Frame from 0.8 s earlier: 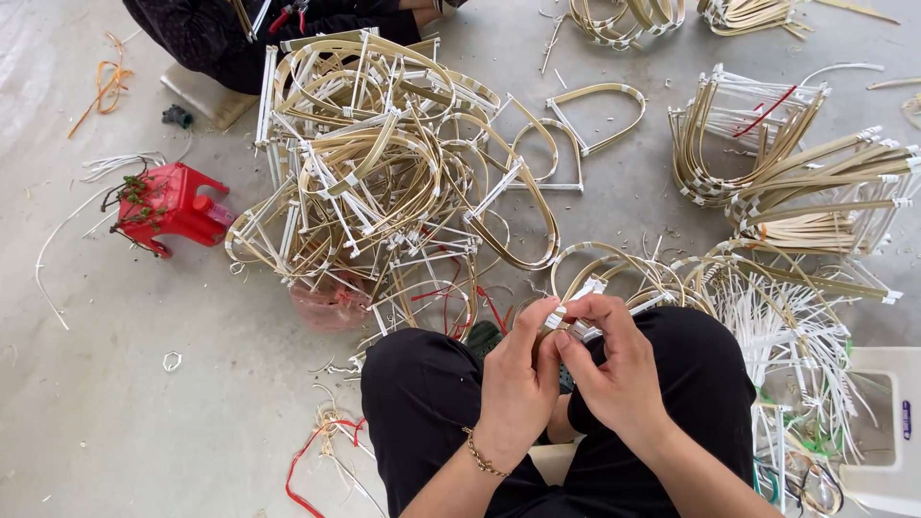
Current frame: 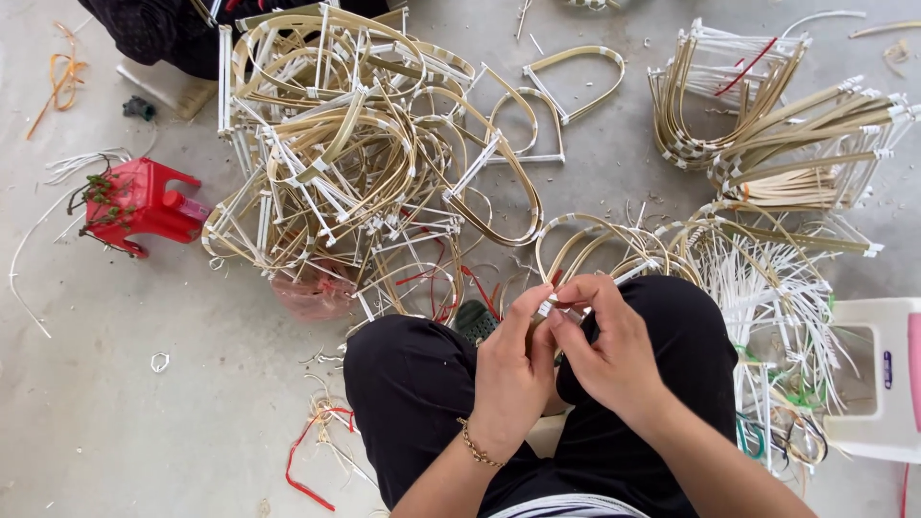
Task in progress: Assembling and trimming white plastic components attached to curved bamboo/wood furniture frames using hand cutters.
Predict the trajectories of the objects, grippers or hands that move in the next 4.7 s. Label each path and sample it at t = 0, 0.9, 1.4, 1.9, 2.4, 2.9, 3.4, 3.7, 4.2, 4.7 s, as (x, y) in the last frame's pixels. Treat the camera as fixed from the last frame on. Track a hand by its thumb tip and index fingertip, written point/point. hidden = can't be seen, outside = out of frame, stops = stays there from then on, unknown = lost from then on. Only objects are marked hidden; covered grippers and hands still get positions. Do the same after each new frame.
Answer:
U-shaped bamboo frame with white crossbars: (551, 314) (543, 283) (552, 332) (418, 402) (427, 256) (298, 181) stops
U-shaped bamboo frame with white crossbars: (578, 249) (578, 249) (578, 249) (578, 249) (578, 249) (578, 249) (578, 249) (511, 260) (449, 226) (449, 248)
left hand: (547, 319)/(545, 286) (528, 281)/(524, 247) (474, 274)/(462, 231) (455, 279)/(470, 244) (356, 226)/(359, 233) (498, 332)/(493, 299) (501, 326)/(491, 300) (512, 326)/(498, 301) (482, 272)/(491, 251) (483, 312)/(490, 294)
right hand: (558, 317)/(569, 295) (543, 321)/(560, 315) (696, 324)/(703, 297) (668, 387)/(662, 365) (684, 348)/(680, 337) (730, 339)/(722, 337) (528, 315)/(545, 293) (559, 322)/(569, 323) unknown

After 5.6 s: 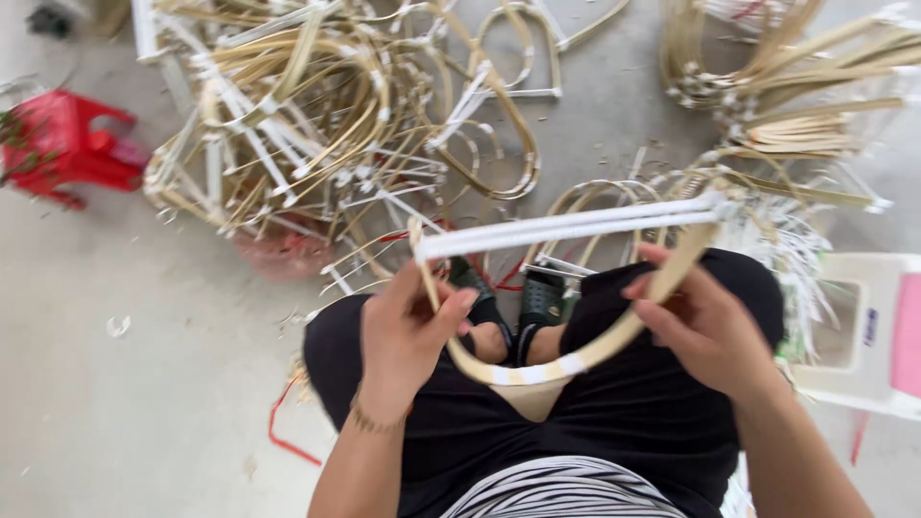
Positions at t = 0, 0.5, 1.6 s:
U-shaped bamboo frame with white crossbars: (554, 288) (556, 279) (520, 288)
left hand: (464, 293)/(448, 253) (486, 295)/(444, 242) (476, 294)/(474, 275)
right hand: (641, 308)/(641, 252) (648, 284)/(626, 258) (559, 282)/(559, 242)

